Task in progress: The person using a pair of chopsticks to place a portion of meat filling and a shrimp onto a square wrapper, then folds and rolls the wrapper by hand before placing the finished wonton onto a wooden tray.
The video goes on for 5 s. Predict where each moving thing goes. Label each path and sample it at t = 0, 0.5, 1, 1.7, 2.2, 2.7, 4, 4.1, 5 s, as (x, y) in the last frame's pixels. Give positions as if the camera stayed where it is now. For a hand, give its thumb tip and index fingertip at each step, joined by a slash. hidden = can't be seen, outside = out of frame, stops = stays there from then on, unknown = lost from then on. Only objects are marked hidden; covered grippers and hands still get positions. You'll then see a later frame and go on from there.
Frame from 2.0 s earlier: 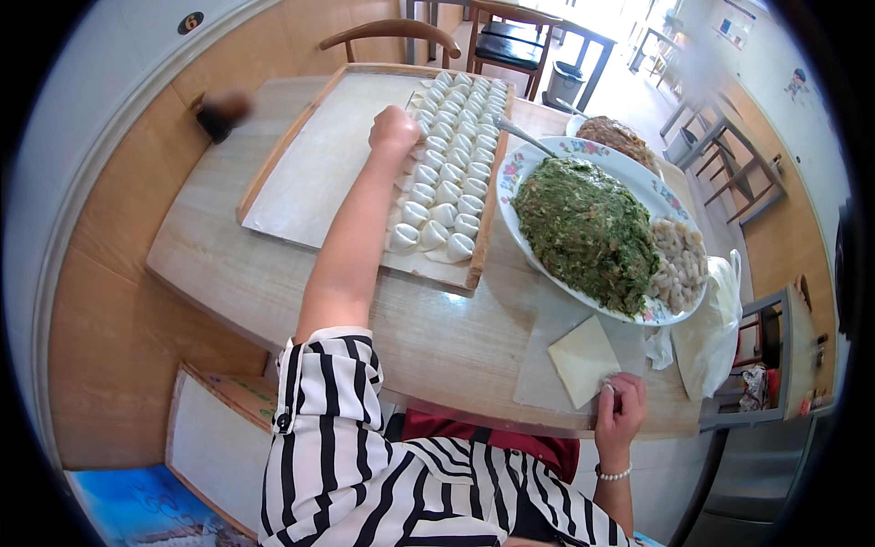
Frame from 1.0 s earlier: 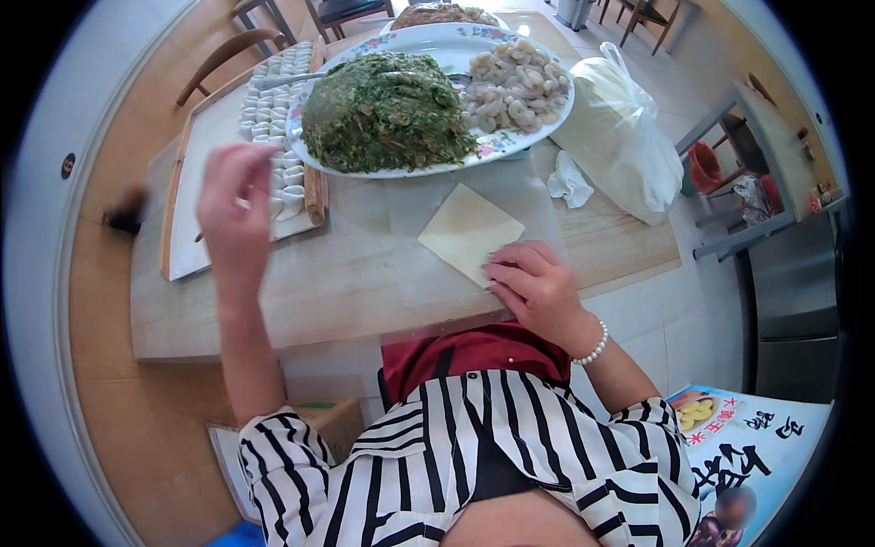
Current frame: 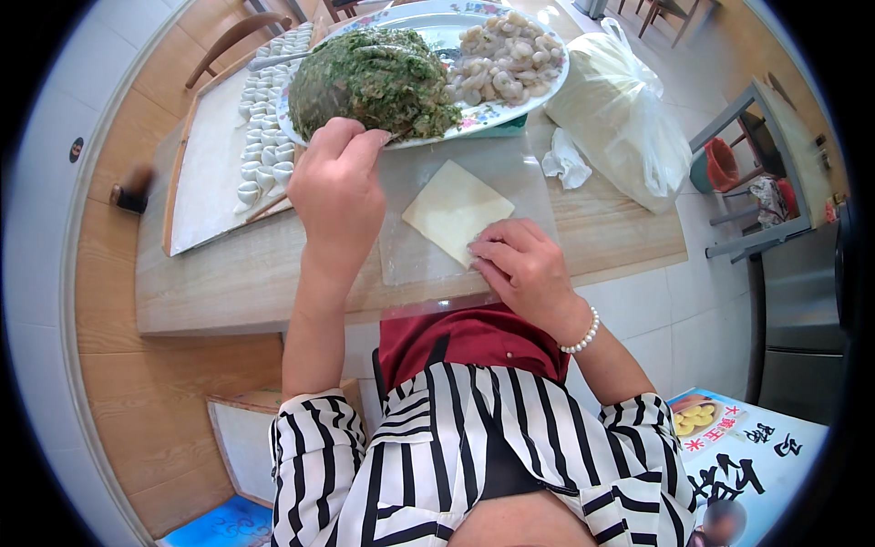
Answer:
thin wooden filling stick: (325, 172) (399, 246) (395, 244) (356, 166) (385, 246) (395, 231) (372, 92) (378, 86) (374, 127)
left hand: (370, 150)/(380, 139) (415, 243)/(429, 230) (411, 241)/(423, 232) (394, 147)/(402, 131) (401, 243)/(414, 233) (413, 232)/(425, 222) (440, 105)/(440, 99) (443, 97)/(443, 94) (437, 131)/(433, 130)

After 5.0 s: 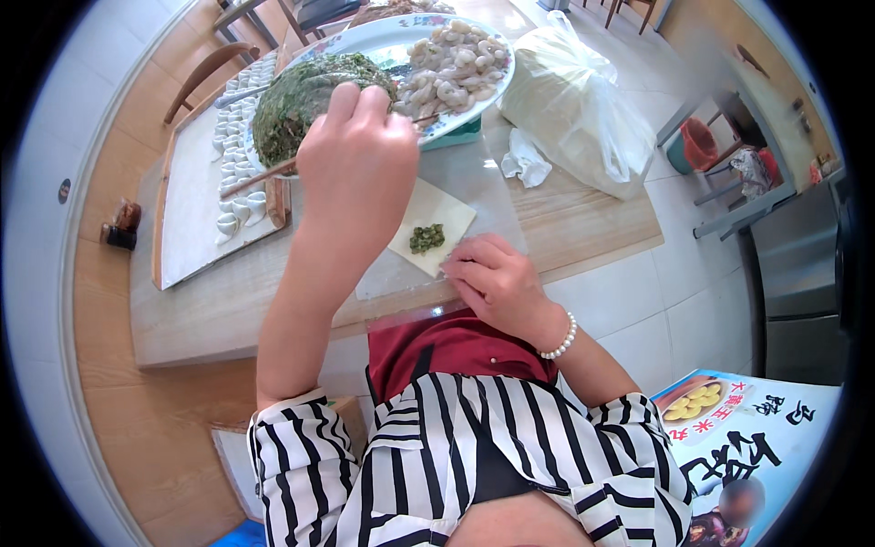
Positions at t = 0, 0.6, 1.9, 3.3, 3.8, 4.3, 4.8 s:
thin wooden filling stick: (328, 152) (312, 139) (346, 246) (352, 240) (357, 251) (361, 231) (367, 241)
peeled raw shrimp: (428, 114) (426, 129) (452, 221) (441, 227) (441, 227) (441, 227) hidden
left hand: (388, 148)/(383, 148) (378, 136)/(373, 136) (361, 238)/(364, 228) (372, 233)/(379, 227) (376, 245)/(385, 239) (383, 226)/(386, 219) (388, 236)/(397, 227)
right hand: (456, 277)/(452, 271) (457, 278)/(452, 270) (454, 220)/(455, 213) (453, 262)/(445, 257) (455, 263)/(449, 258) (461, 264)/(447, 254) (431, 212)/(441, 208)

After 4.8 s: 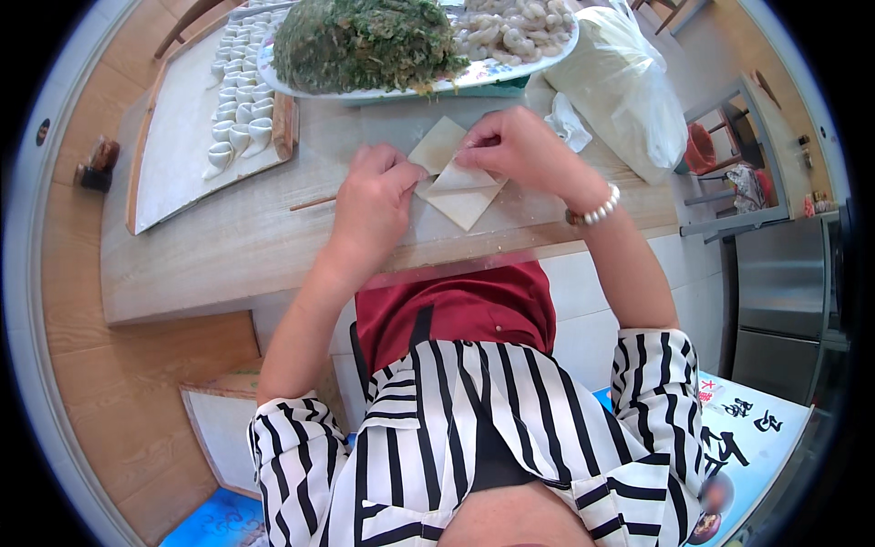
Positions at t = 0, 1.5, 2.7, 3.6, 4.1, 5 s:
thin wooden filling stick: (383, 186) hidden (340, 195) (323, 193) (335, 206) (205, 87)
square wonton wrapper: (458, 167) (515, 125) (403, 185) (399, 154) (385, 165) (237, 78)
left hand: (408, 183)/(420, 174) (388, 209)/(391, 200) (371, 148)/(367, 162) (349, 145)/(356, 145) (381, 187)/(390, 181) (217, 86)/(214, 89)
right hand: (461, 163)/(469, 160) (475, 145)/(480, 119) (449, 208)/(434, 206) (412, 161)/(399, 135) (374, 134)/(389, 143) (541, 173)/(543, 160)

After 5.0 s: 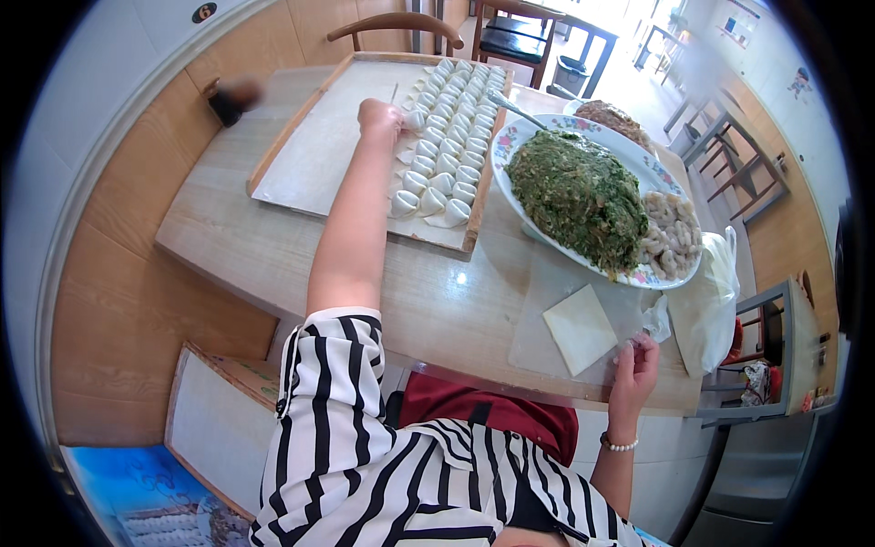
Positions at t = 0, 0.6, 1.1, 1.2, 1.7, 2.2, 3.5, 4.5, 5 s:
thin wooden filling stick: (387, 109) (398, 135) (415, 172) (438, 198) (497, 271) (571, 224) (525, 337) (515, 304) (552, 278)
left hand: (398, 116)/(393, 116) (413, 114)/(401, 126) (410, 175)/(418, 168) (435, 203)/(446, 196) (492, 273)/(507, 261) (603, 233)/(605, 241) (540, 337)/(549, 333) (548, 297)/(565, 292) (580, 273)/(587, 272)
right hand: (625, 346)/(630, 337) (626, 359)/(628, 353) (561, 383)/(568, 361) (509, 380)/(523, 337) (552, 368)/(568, 329) (567, 383)/(576, 351) (557, 409)/(571, 382) stops

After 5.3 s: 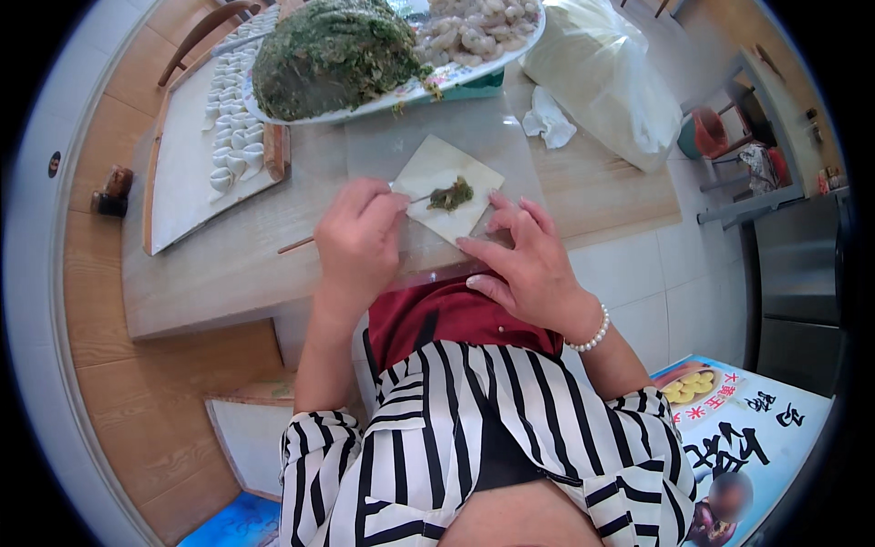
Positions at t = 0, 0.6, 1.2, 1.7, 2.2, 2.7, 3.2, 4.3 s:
thin wooden filling stick: (372, 219) (359, 238) (372, 227) (313, 148) (304, 147) (293, 157) (350, 138) (371, 201)
left hand: (394, 202)/(400, 199) (376, 230)/(377, 225) (392, 212)/(394, 205) (337, 124)/(343, 114) (332, 138)/(338, 128) (323, 131)/(324, 124) (376, 124)/(382, 113) (400, 197)/(403, 190)

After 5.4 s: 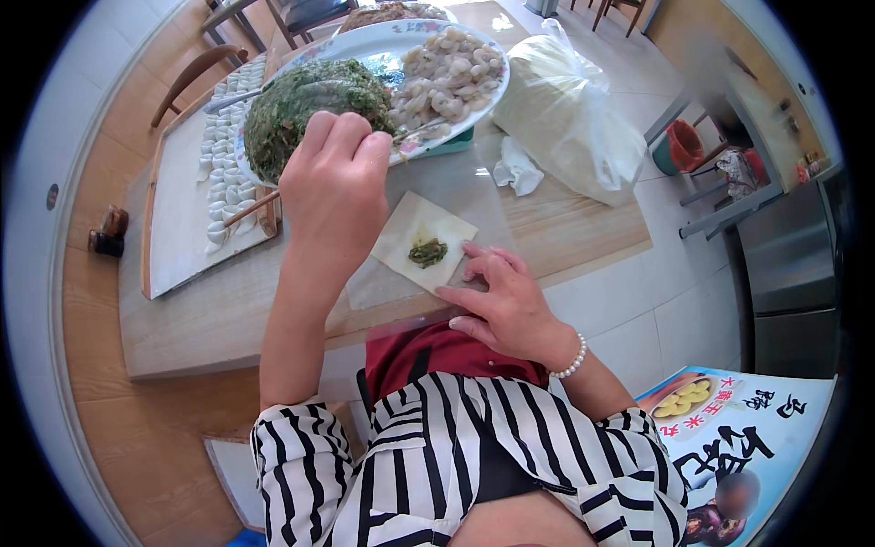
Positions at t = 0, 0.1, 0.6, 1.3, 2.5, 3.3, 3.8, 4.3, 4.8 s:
thin wooden filling stick: (332, 165) (333, 158) (341, 265) (352, 276) (295, 225) (351, 275) (372, 288) (360, 253) (351, 299)
peeled raw shrimp: (433, 131) (427, 132) (426, 235) (441, 244) stops
left hand: (372, 154)/(380, 148) (375, 153)/(381, 146) (361, 255)/(368, 246) (372, 266)/(379, 258) (327, 200)/(336, 184) (367, 272)/(377, 260) (385, 282)/(393, 272) (377, 249)/(382, 241) (364, 286)/(366, 279)
right hand: (457, 323)/(443, 292) (458, 324)/(441, 293) (470, 276)/(462, 262) (464, 246)/(461, 235) (458, 288)/(448, 280) (456, 288)/(452, 283) (453, 285)/(454, 283) (456, 283)/(448, 273) (449, 285)/(446, 279)

